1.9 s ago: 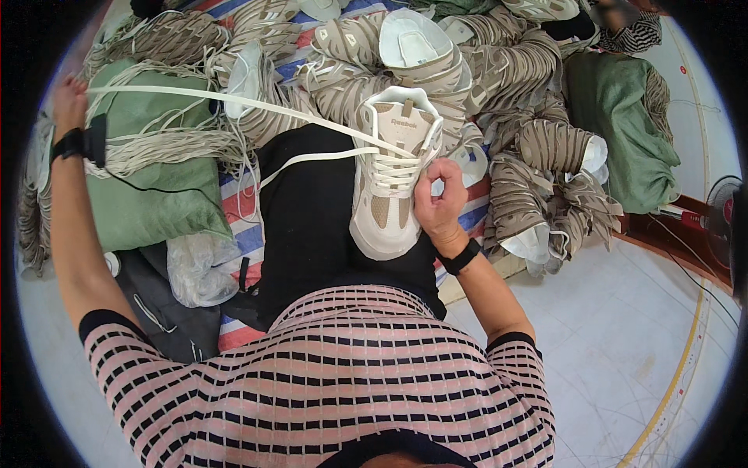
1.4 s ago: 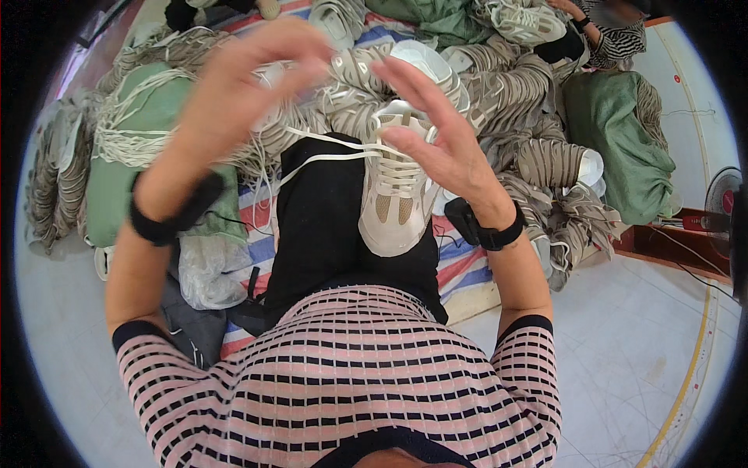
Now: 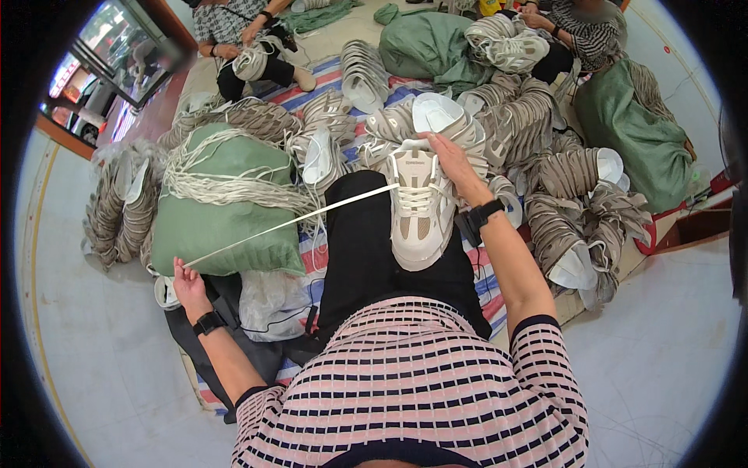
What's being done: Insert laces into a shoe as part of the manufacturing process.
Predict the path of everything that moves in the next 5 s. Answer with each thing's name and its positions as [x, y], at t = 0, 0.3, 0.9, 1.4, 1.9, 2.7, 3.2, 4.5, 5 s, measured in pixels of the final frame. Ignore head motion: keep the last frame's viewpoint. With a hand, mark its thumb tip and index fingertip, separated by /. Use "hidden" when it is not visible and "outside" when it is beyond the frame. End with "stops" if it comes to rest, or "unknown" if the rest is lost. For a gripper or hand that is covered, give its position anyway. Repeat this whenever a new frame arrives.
left hand: [173, 264]/[174, 255] [189, 216]/[187, 212] [395, 185]/[393, 182] [403, 186]/[401, 183] [411, 181]/[410, 176] [386, 179]/[394, 163] [398, 182]/[400, 174] [421, 160]/[421, 172] [412, 170]/[416, 177]
right hand: [429, 139]/[417, 141] [436, 143]/[421, 144] [431, 146]/[417, 145] [428, 146]/[414, 147] [431, 171]/[434, 171] [442, 172]/[441, 176] [419, 186]/[422, 181] [424, 180]/[415, 165] [439, 168]/[433, 167]

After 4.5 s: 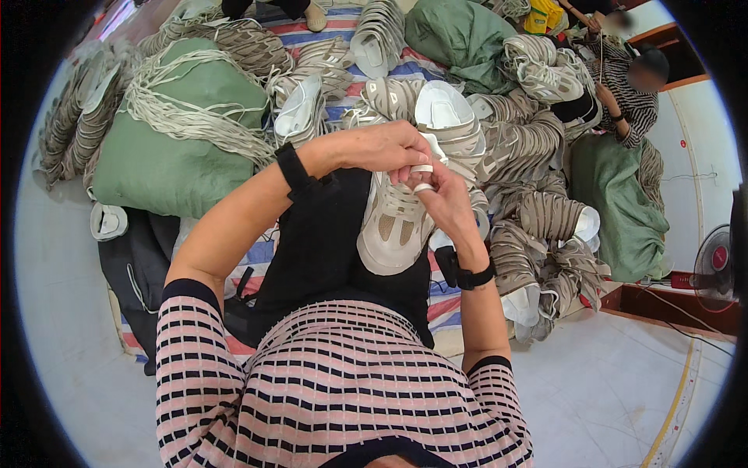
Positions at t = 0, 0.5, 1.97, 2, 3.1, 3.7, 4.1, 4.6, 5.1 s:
left hand: [428, 163]/[421, 175] [410, 167]/[410, 175] [389, 181]/[397, 175] [391, 181]/[397, 175] [394, 149]/[398, 136] [404, 278]/[393, 262] [417, 304]/[404, 286] [421, 308]/[409, 290] [426, 311]/[417, 295]
right hand: [418, 181]/[414, 160] [442, 178]/[435, 173] [420, 195]/[420, 186] [419, 194]/[419, 185] [489, 208]/[488, 204] [475, 203]/[469, 197] [425, 182]/[424, 175] [432, 180]/[434, 182] [428, 180]/[430, 184]

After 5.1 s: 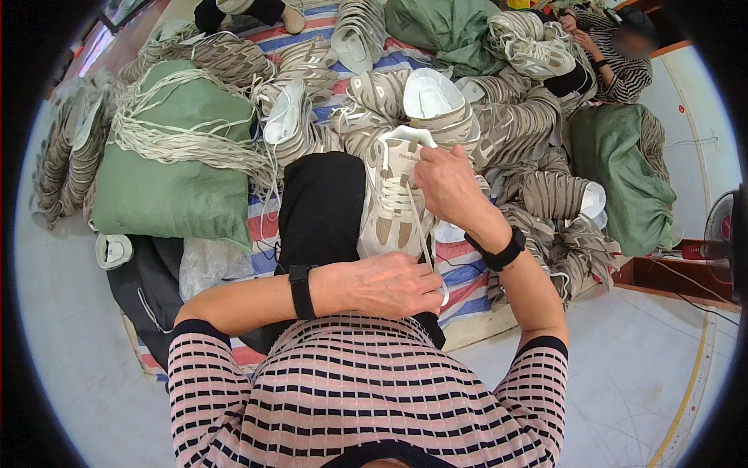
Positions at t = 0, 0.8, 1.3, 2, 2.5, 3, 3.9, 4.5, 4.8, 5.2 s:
beige Reebok shoe upper: [395, 199] [397, 203] [397, 201] [403, 200] [403, 200] [403, 200] [393, 209] [389, 208] [386, 206] [381, 206]
left hand: [432, 311]/[421, 295] [384, 170]/[389, 164] [393, 167]/[398, 161] [147, 216]/[144, 209] [153, 250]/[150, 247] [335, 177]/[346, 168] [381, 226]/[400, 220] [378, 176]/[383, 165] [386, 176]/[379, 169] [369, 202]/[374, 195]
right hand: [423, 175]/[426, 179] [414, 182]/[416, 180] [411, 178]/[414, 174] [364, 313]/[360, 309] [447, 357]/[445, 350] [446, 227]/[445, 220] [424, 199]/[427, 198] [417, 197]/[421, 195] [416, 189]/[417, 189] [414, 189]/[418, 189]

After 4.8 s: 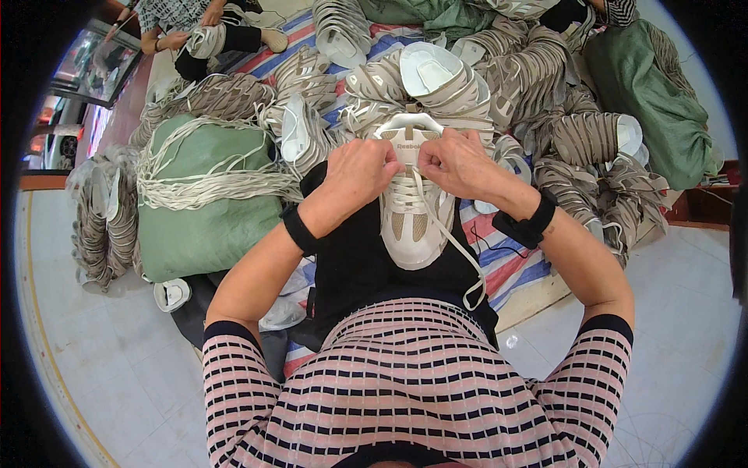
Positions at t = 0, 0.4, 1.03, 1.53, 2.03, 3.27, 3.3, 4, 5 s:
beige Reebok shoe upper: [415, 192] [412, 192] [421, 189] [432, 185] [447, 183] [440, 187] [440, 187] [443, 194] [412, 184]
cream flat shoelace: [408, 187] [409, 189] [407, 181] [409, 180] [427, 177] [414, 182] [413, 182] [422, 189] [410, 172]
left hand: [396, 165]/[387, 161] [385, 196]/[388, 188] [327, 161]/[327, 154] [233, 171]/[235, 149] [192, 256]/[189, 249] [384, 169]/[378, 163] [383, 169]/[377, 163] [404, 194]/[390, 180] [390, 156]/[392, 143]
right hand: [430, 170]/[431, 170] [427, 171]/[431, 169] [436, 176]/[426, 160] [441, 157]/[433, 155] [626, 230]/[619, 224] [413, 154]/[400, 151] [413, 155]/[400, 151] [417, 168]/[416, 167] [554, 130]/[549, 136]

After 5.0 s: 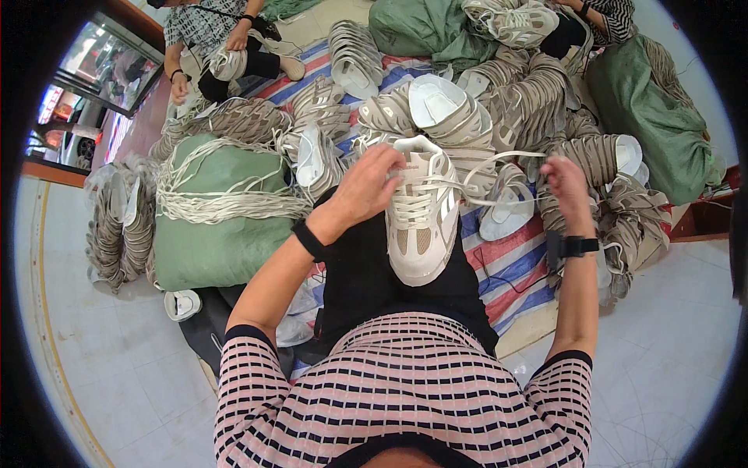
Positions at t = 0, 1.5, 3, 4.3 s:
cream flat shoelace: [418, 199] [412, 202] [413, 202] [404, 204]
left hand: [398, 182]/[400, 170] [387, 194]/[384, 183] [357, 179]/[349, 180] [147, 125]/[141, 127]
right hand: [554, 156]/[550, 162] [417, 178]/[430, 173] [448, 187]/[449, 195] [444, 182]/[442, 161]

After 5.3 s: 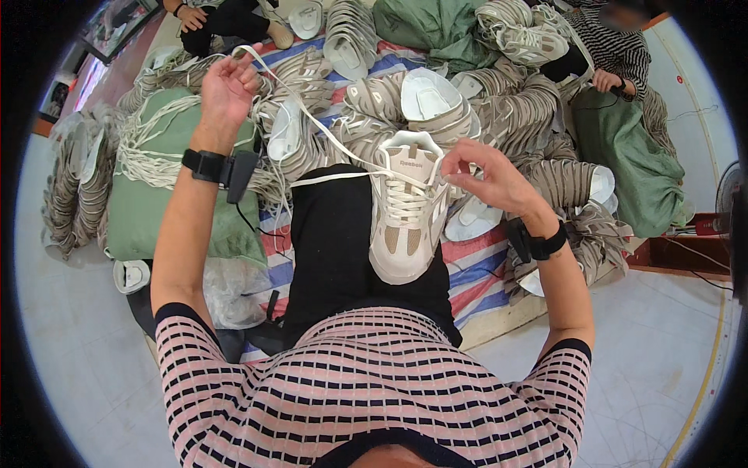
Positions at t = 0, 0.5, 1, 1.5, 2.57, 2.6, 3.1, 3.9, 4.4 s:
cream flat shoelace: [401, 195] [401, 199] [404, 195] [409, 197] [402, 194] [406, 194] [420, 197] [401, 199] [403, 200]
left hand: [229, 57]/[233, 66] [215, 64]/[217, 68] [216, 58]/[221, 58] [228, 56]/[232, 54] [188, 190]/[191, 189] [195, 195]/[199, 192] [376, 170]/[373, 170] [371, 174]/[368, 174] [369, 217]/[374, 190]
right hand: [450, 184]/[445, 175] [436, 190]/[439, 189] [446, 199]/[436, 191] [443, 189]/[445, 180] [529, 198]/[521, 197] [570, 187]/[564, 183] [568, 222]/[565, 217] [401, 176]/[393, 167] [407, 178]/[400, 176]

